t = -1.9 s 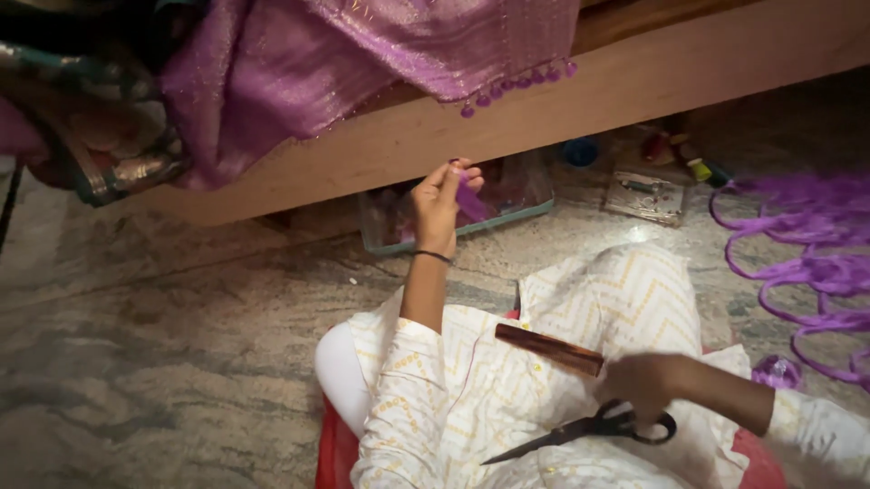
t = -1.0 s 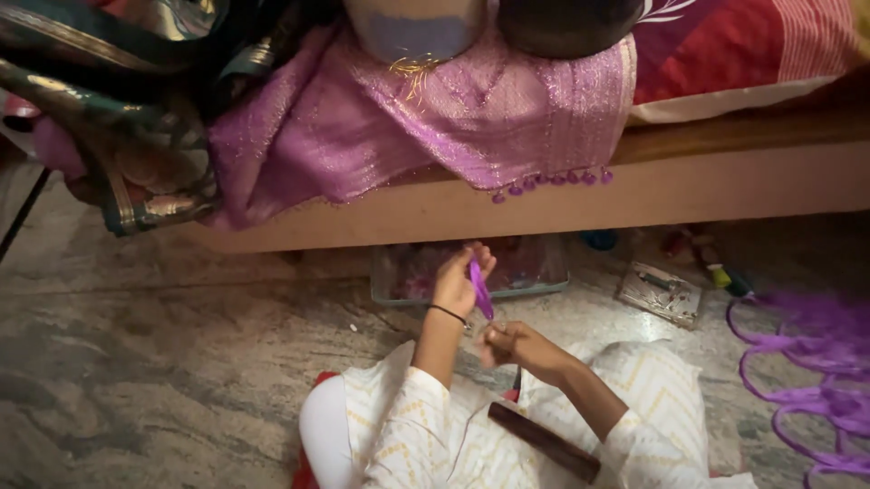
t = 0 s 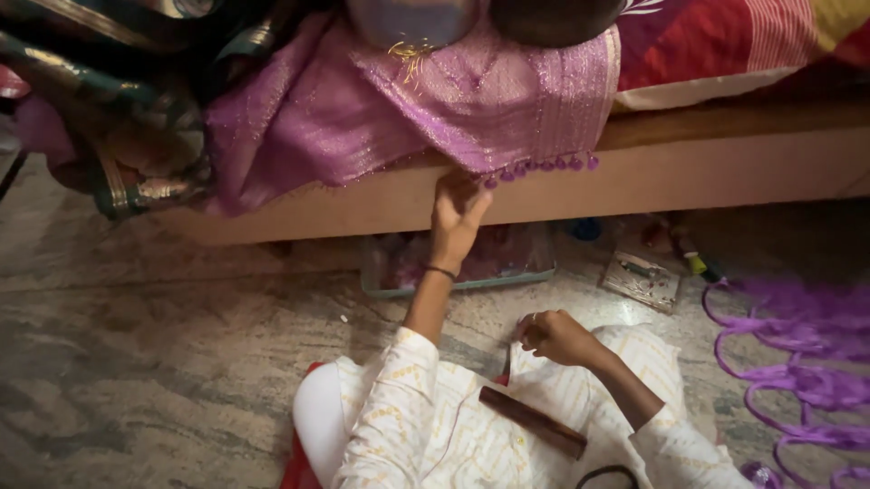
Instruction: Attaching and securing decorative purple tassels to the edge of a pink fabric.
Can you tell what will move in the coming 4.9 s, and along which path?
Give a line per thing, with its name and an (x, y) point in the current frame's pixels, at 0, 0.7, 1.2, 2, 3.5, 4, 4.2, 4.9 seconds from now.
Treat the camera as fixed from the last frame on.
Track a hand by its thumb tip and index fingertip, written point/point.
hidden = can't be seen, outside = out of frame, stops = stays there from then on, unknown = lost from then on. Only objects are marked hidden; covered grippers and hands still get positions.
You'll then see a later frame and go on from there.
pink fabric with tasseled border: (415, 109) (416, 105) (417, 104) (423, 107) (423, 101) (424, 97) (425, 100) (441, 105)
long purple thread tassel: (521, 339) (515, 346) (516, 345) (525, 354) (520, 358) (518, 372) (523, 373) (522, 274)
left hand: (486, 197)/(474, 180) (492, 185)/(491, 180) (485, 186)/(485, 183) (493, 177)/(491, 165) (496, 175)/(493, 171) (485, 171)/(487, 165) (471, 162)/(487, 155) (511, 185)/(521, 178)
right hand: (530, 343)/(520, 336) (527, 343)/(524, 346) (524, 341)/(522, 344) (534, 344)/(524, 341) (528, 353)/(519, 353) (519, 364)/(507, 364) (525, 358)/(516, 358) (549, 223)/(542, 217)

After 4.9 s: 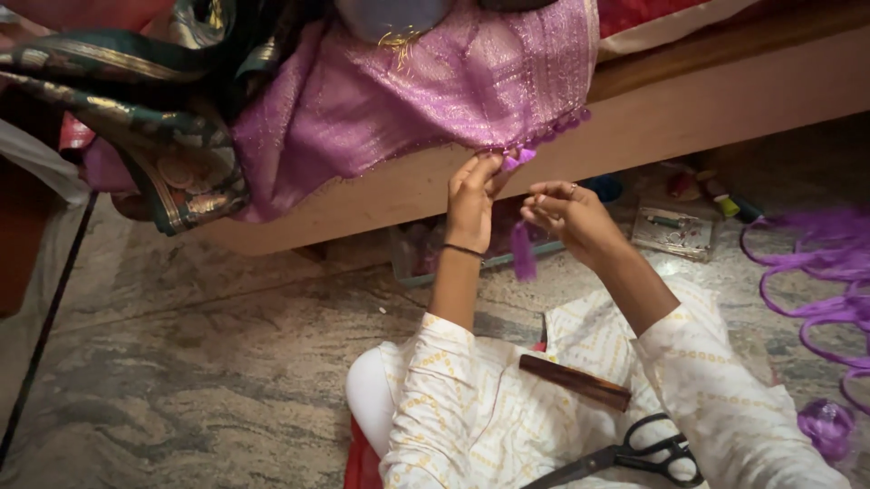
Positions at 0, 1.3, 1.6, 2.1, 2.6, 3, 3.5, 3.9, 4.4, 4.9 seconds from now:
long purple thread tassel: (522, 251) (591, 177) (592, 178) (594, 172) (582, 182) (549, 187) (567, 182) (574, 179) (575, 176) (557, 182)
left hand: (497, 164)/(505, 156) (504, 146)/(516, 154) (507, 155)/(512, 162) (486, 142)/(507, 138) (510, 152)/(520, 144) (521, 150)/(525, 143) (537, 149)/(534, 144) (544, 144)/(543, 138) (546, 147)/(547, 144) (538, 145)/(538, 139)
right hand: (541, 196)/(534, 191) (588, 109)/(591, 95) (581, 114)/(584, 104) (577, 116)/(578, 109) (582, 124)/(579, 119) (577, 109)/(579, 111) (591, 109)/(596, 103) (590, 109)/(592, 103) (587, 110)/(585, 105) (585, 111)/(586, 107)

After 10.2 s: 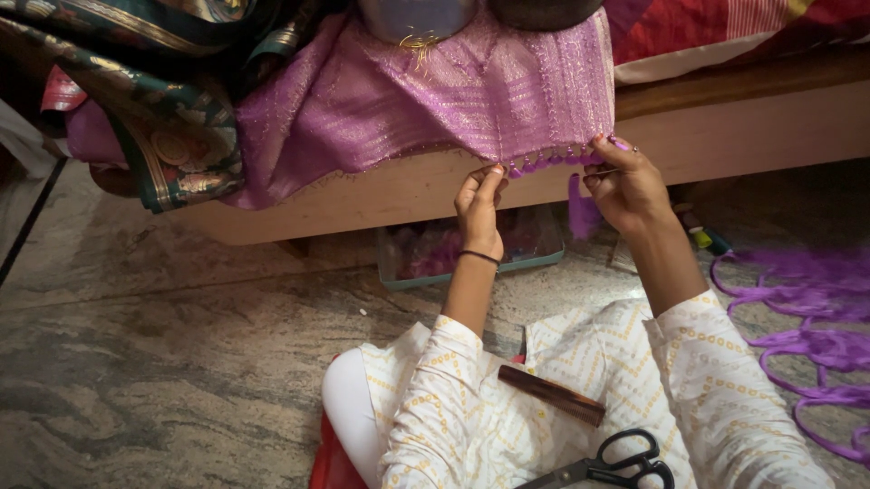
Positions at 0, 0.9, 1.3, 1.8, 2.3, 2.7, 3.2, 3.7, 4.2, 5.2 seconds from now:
pink fabric with tasseled border: (430, 101) (432, 105) (438, 100) (435, 97) (434, 97) (437, 98) (450, 104) stops
long purple thread tassel: (579, 206) (576, 213) (565, 209) (581, 206) (572, 208) (538, 236) (534, 229) (528, 209) (529, 213) (530, 216)
left hand: (497, 170)/(499, 170) (502, 166)/(505, 167) (502, 169)/(503, 170) (499, 173)/(501, 169) (497, 176)/(501, 174) (498, 179)/(501, 178) (511, 183)/(513, 182) stops
right hand: (600, 139)/(600, 138) (603, 142)/(601, 141) (606, 140)/(606, 138) (602, 138)/(603, 138) (595, 152)/(600, 141) (536, 193)/(535, 184) (526, 179)/(526, 175) stops

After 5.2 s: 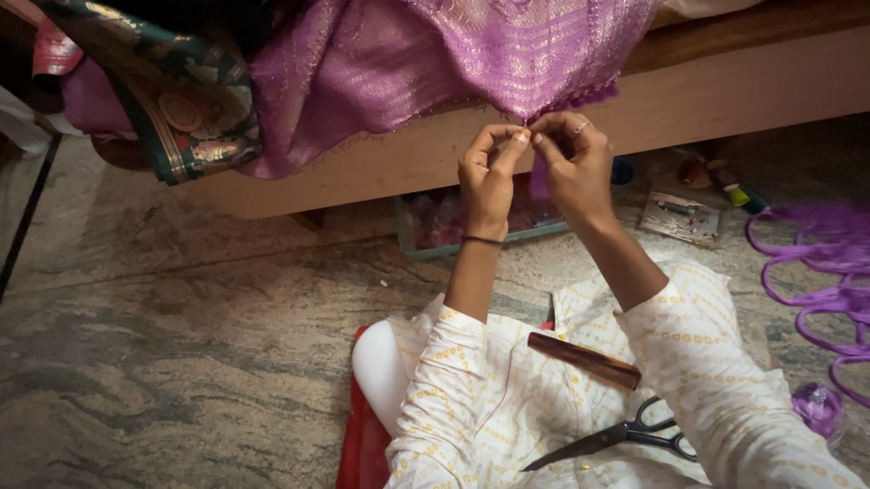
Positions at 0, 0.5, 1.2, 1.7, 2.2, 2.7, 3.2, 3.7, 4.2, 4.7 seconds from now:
pink fabric with tasseled border: (449, 54) (449, 59) (448, 59) (440, 52) (439, 49) (440, 38) (430, 34) (432, 33) (431, 37) (434, 29)
long purple thread tassel: (538, 175) (539, 177) (533, 187) (529, 195) (533, 176) (514, 177) (511, 157) (512, 163) (512, 148) (507, 156)
left hand: (520, 135)/(525, 135) (520, 134)/(525, 135) (525, 137)/(525, 138) (519, 143)/(507, 121) (528, 146)/(546, 117) (522, 117)/(536, 107) (507, 111)/(524, 92) (500, 114)/(518, 94) (508, 107)/(521, 96) (505, 109)/(521, 77)
right hand: (533, 133)/(532, 130) (531, 132)/(530, 128) (539, 133)/(541, 120) (531, 126)/(525, 133) (539, 124)/(538, 115) (524, 90)/(516, 86) (520, 77)/(503, 76) (514, 83)/(498, 79) (516, 78)/(506, 68) (523, 71)/(508, 61)

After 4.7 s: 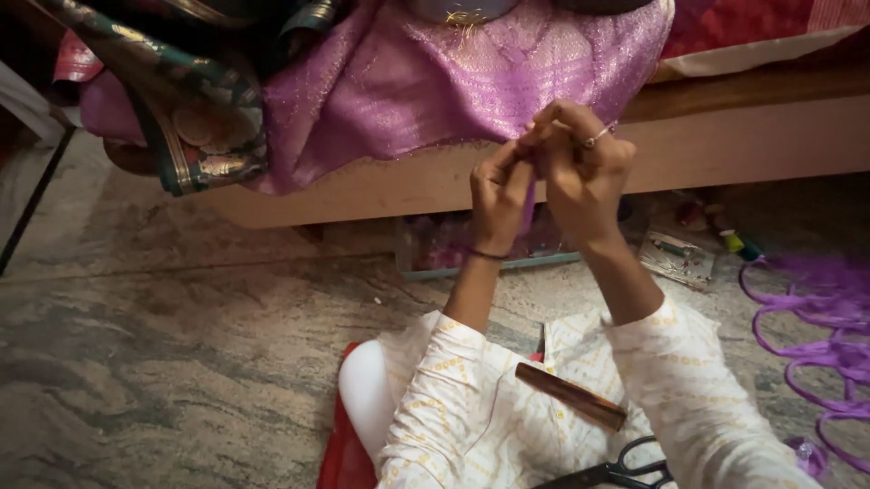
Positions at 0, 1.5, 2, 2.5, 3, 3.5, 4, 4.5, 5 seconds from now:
pink fabric with tasseled border: (465, 82) (464, 88) (464, 87) (460, 87) (457, 86) (459, 84) (451, 89) stops
left hand: (528, 160)/(546, 131) (521, 164)/(533, 156) (525, 161)/(535, 146) (516, 159)/(525, 140) (518, 160)/(529, 149) (515, 151)/(525, 142) (512, 147)/(526, 140) (508, 154)/(523, 139) (512, 144)/(529, 141)
right hand: (551, 130)/(538, 120) (545, 118)/(538, 115) (549, 113)/(541, 109) (523, 128)/(512, 117) (520, 134)/(518, 129) (523, 136)/(515, 127) (523, 133)/(516, 129) (525, 127)/(515, 127) (533, 112)/(517, 114)

